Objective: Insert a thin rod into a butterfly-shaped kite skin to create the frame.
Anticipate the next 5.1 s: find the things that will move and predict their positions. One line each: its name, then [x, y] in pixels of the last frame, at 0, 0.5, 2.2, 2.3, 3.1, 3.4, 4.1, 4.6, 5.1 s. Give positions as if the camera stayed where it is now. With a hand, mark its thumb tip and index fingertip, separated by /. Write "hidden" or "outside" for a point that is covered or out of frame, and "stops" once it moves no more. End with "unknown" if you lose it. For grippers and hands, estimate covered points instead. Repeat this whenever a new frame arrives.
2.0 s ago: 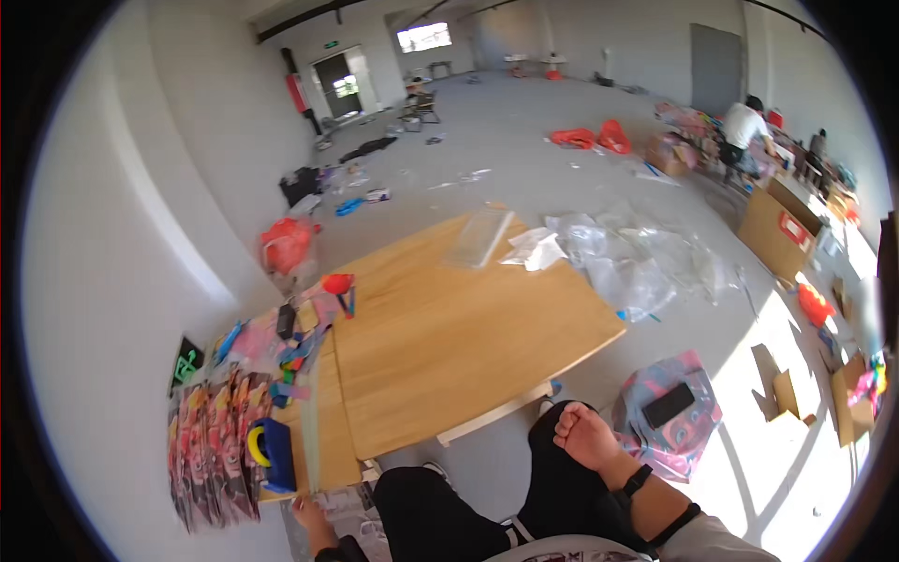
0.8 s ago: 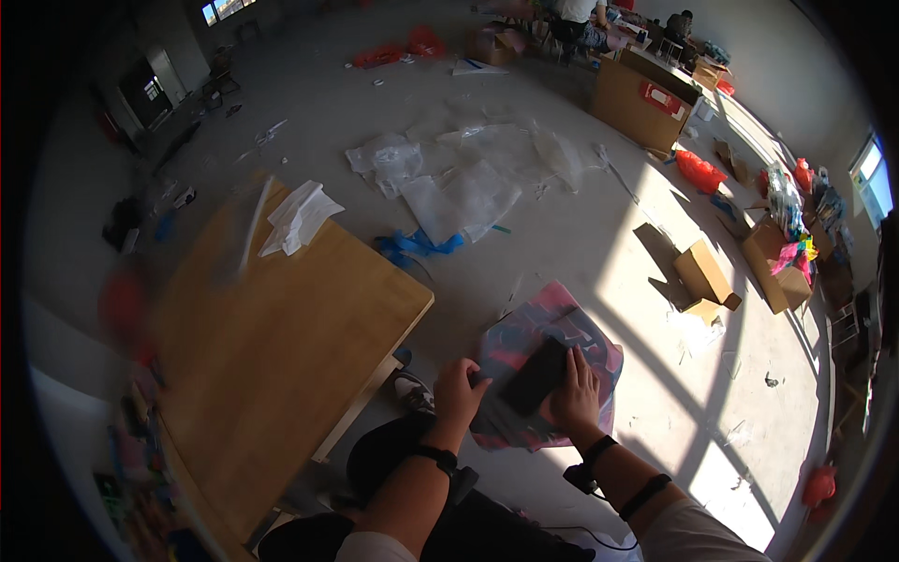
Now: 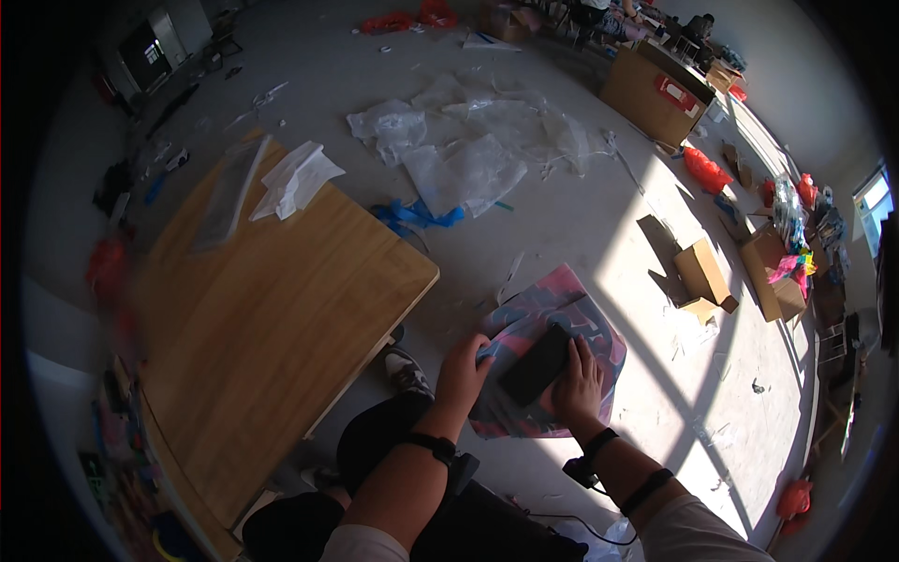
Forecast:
pink cartoon-printed kite skin: [548, 354] [547, 354] [549, 351] [549, 351] [549, 348] [557, 356] [559, 370] stops
black smartphone: [537, 364] [537, 364] [537, 364] [537, 364] [532, 370] [565, 369] hidden hidden hidden
left hand: [492, 358]/[487, 344] [496, 362]/[494, 347] [508, 363]/[500, 358] [509, 363]/[500, 360] [503, 367]/[491, 363] [518, 371]/[504, 370] [531, 384]/[519, 375] [533, 366]/[526, 355] [534, 372]/[525, 358]

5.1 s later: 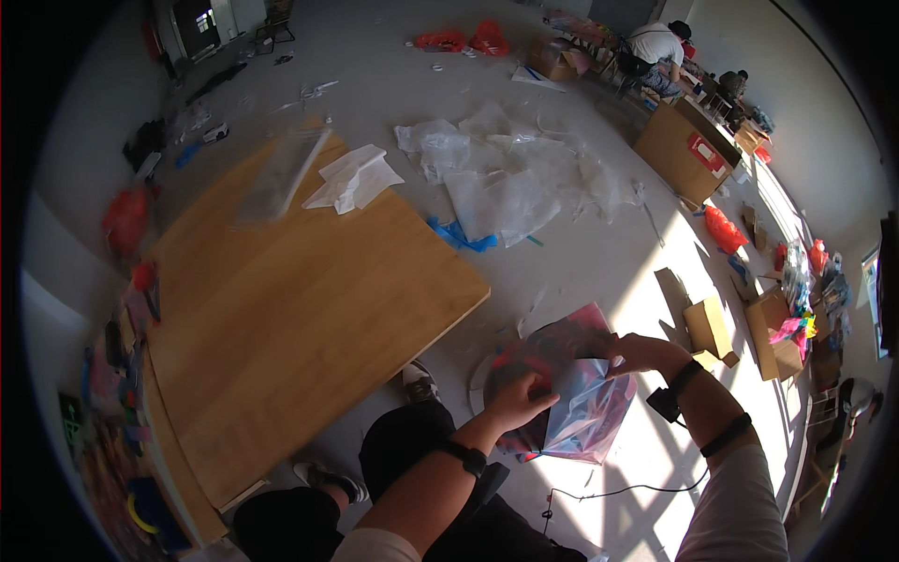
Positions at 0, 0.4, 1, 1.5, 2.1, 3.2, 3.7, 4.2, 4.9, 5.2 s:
pink cartoon-printed kite skin: [579, 396] [613, 398] [723, 435] [652, 539] [295, 442] [273, 376] [277, 363] [283, 362] [270, 334] [265, 332]
left hand: [555, 396]/[547, 383] [545, 445]/[544, 413] [614, 487]/[623, 449] outside/[423, 557] [196, 478]/[193, 475] [284, 428]/[257, 400] [291, 418]/[262, 388] [291, 417]/[261, 387] [271, 373]/[247, 346] unknown
right hand: [611, 380]/[610, 372] [662, 394]/[659, 386] [777, 437]/[779, 424] [843, 368]/[866, 329] [289, 281]/[267, 248] [305, 391]/[297, 351] [349, 288]/[347, 260] [366, 268]/[378, 256] [346, 225]/[342, 217] [307, 318]/[286, 303]

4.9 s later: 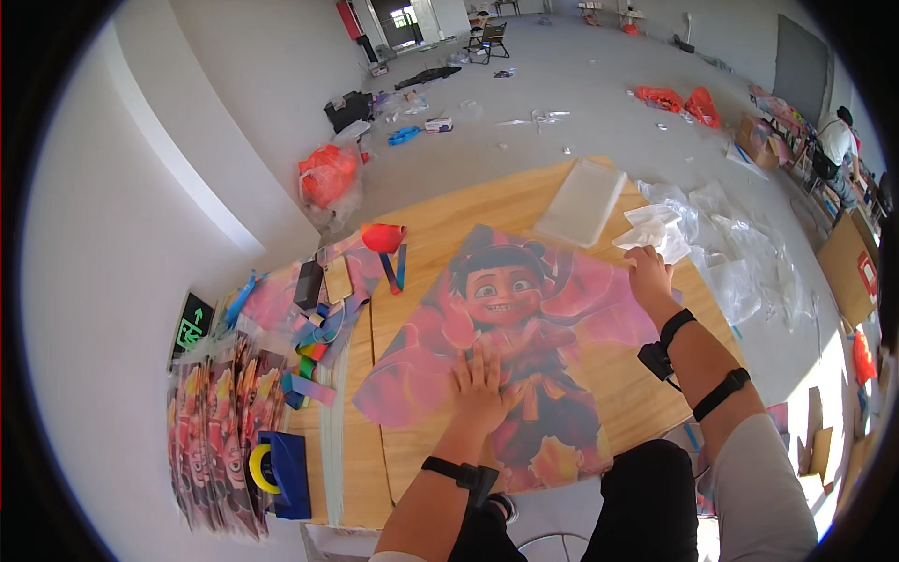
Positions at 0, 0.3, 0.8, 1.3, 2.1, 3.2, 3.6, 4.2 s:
right hand: [632, 274]/[629, 265] [593, 351]/[580, 331] [613, 461]/[606, 444] [640, 495]/[626, 495] [655, 466]/[644, 472] [649, 474]/[638, 478] [647, 477]/[634, 480] outside

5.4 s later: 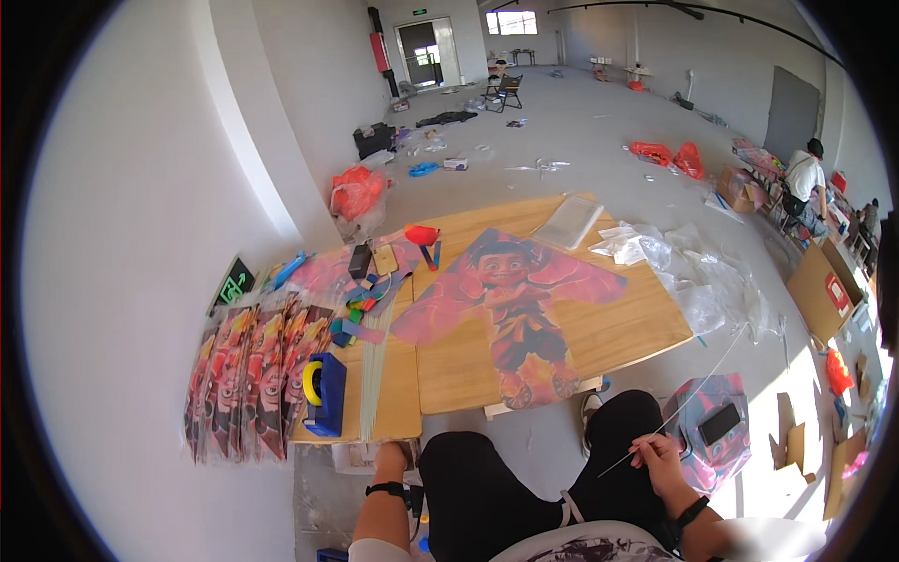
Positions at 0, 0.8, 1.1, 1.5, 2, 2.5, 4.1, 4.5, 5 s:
thin white rod: [676, 410] [652, 384] [639, 391] [642, 410] [668, 368] [629, 349] [507, 325] [501, 314] [508, 294]
left hand: [405, 457]/[399, 448] [387, 462]/[392, 458] [390, 448]/[394, 446] [416, 438]/[412, 427] [421, 437]/[413, 425] [449, 415]/[446, 404] [493, 288]/[492, 287] [491, 280]/[491, 277] [489, 280]/[496, 266]
right hand: [642, 444]/[635, 444] [631, 427]/[623, 427] [622, 439]/[613, 438] [630, 455]/[618, 452] [664, 429]/[650, 427] [673, 429]/[664, 421] [538, 391]/[535, 381] [517, 377]/[513, 365] [523, 374]/[518, 355]

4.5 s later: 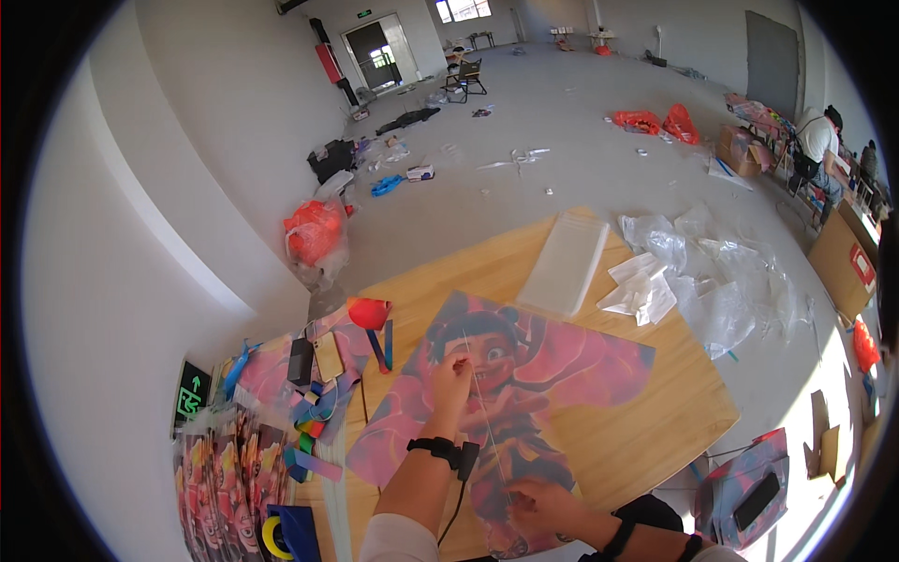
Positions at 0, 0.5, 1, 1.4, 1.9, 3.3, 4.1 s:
thin white rod: [486, 419] [493, 392] [487, 395] [485, 395] [482, 393] [495, 390] [485, 387]
right hand: [512, 512]/[507, 494] [522, 500]/[513, 478] [523, 494]/[513, 478] [523, 492]/[515, 475] [523, 487]/[514, 472] [529, 470]/[517, 444] [525, 470]/[518, 450]

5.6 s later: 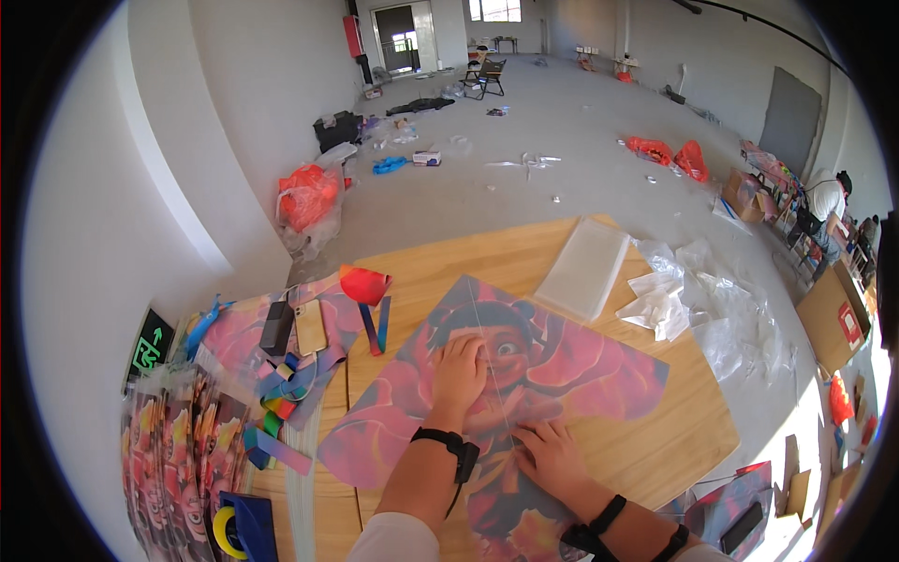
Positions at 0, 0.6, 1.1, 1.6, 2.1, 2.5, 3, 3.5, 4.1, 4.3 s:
left hand: [478, 359]/[483, 342] [477, 360]/[482, 342] [475, 360]/[480, 343] [473, 361]/[478, 341] [443, 344]/[446, 332] [398, 470]/[406, 460] outside [244, 531]/[245, 525] [230, 521]/[243, 530] outside
right hand: [521, 455]/[517, 432] [520, 447]/[519, 425] [520, 446]/[520, 427] [522, 442]/[521, 424] [570, 415]/[560, 411] [642, 501]/[627, 507] outside [653, 558]/[646, 561] outside outside

